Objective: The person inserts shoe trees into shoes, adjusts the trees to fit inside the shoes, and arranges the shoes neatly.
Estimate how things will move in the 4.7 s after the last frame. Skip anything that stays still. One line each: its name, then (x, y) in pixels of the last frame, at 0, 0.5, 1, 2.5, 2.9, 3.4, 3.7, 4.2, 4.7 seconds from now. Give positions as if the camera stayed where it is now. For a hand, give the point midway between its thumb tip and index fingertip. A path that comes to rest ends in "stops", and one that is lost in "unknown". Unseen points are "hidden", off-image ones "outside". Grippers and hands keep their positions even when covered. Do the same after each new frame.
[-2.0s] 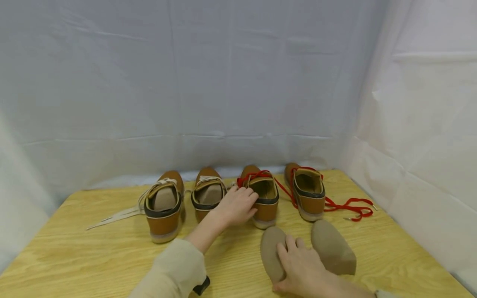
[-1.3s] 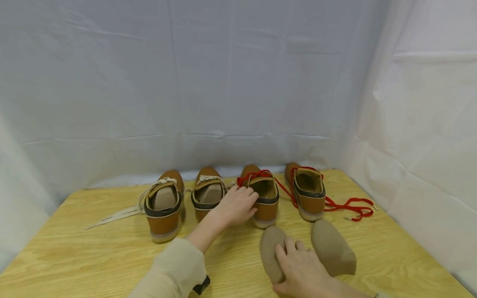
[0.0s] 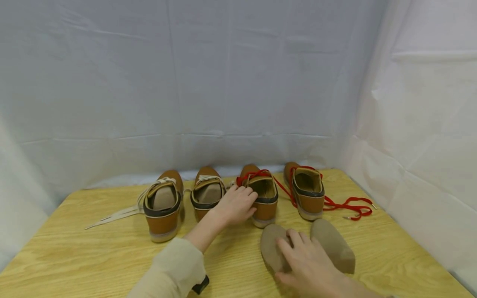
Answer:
beige shoe tree: (279, 252) (288, 233) (295, 216) (273, 192) (267, 190) stops
right hand: (270, 255) (282, 235) (290, 215) (267, 188) (263, 185) stops

